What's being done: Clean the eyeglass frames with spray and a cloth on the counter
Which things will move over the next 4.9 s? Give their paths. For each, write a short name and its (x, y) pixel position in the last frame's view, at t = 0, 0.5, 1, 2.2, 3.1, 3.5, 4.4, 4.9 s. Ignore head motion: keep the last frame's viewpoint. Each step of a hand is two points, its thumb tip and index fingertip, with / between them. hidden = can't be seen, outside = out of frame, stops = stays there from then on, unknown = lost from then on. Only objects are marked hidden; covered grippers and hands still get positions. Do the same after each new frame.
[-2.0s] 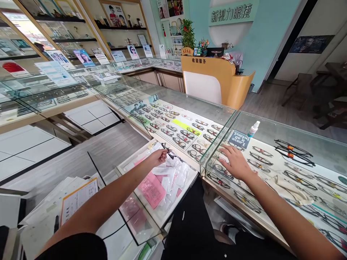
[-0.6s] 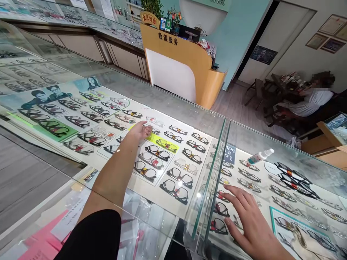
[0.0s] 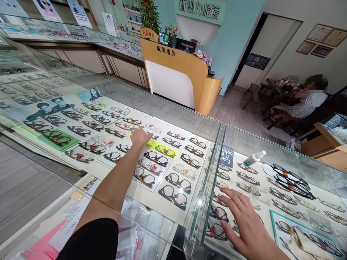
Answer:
black round eyeglass frames: (290, 176) (290, 176) (290, 176) (286, 171) (309, 166) (232, 188) (159, 215) outside
left hand: (153, 131)/(145, 129) (159, 138)/(143, 129) (158, 138)/(144, 129) (128, 214)/(125, 207) (107, 213)/(103, 216) (101, 221)/(103, 220) (163, 241)/(166, 220) outside
right hand: (223, 220)/(216, 201) (223, 220)/(217, 201) (223, 220)/(216, 201) (306, 184)/(290, 184) (327, 181)/(310, 169) (253, 211)/(238, 195) (170, 228)/(165, 214) (196, 213)/(192, 201)

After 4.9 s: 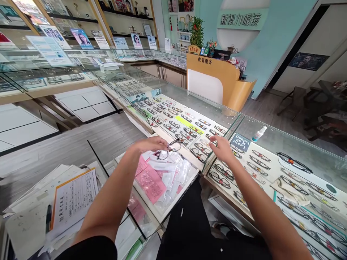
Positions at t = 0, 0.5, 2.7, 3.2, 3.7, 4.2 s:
black round eyeglass frames: (169, 149) (167, 143) (183, 119) stops
black eyeglass frames with red tag: (293, 162) (293, 162) (293, 162) (292, 159) (289, 158) (218, 150)
left hand: (169, 150)/(165, 148) (171, 141)/(169, 142) unknown
right hand: (210, 143)/(209, 140) (218, 146)/(217, 143) (217, 146)/(217, 143) (307, 157)/(298, 157) (300, 161)/(297, 161) (224, 152)/(223, 152)

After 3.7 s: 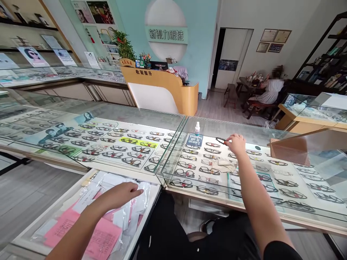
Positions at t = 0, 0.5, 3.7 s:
black eyeglass frames with red tag: (223, 141) (157, 162) hidden
left hand: (144, 192)/(128, 194) (148, 177)/(156, 174) unknown
right hand: (228, 141)/(227, 142) (160, 162)/(160, 163) (167, 156)/(168, 154)

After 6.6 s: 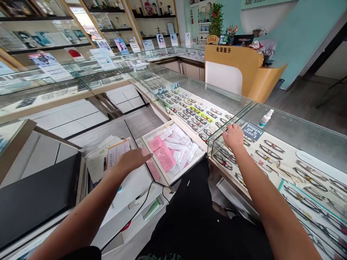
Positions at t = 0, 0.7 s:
left hand: (153, 154)/(144, 154) (166, 153)/(150, 143)

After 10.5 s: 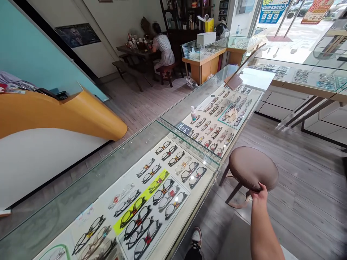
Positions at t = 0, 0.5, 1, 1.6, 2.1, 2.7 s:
brown round stool: (253, 169) (267, 176) (279, 196) outside outside hidden
right hand: (258, 184)/(259, 182) (283, 202)/(284, 195) (325, 246)/(318, 229) outside outside unknown

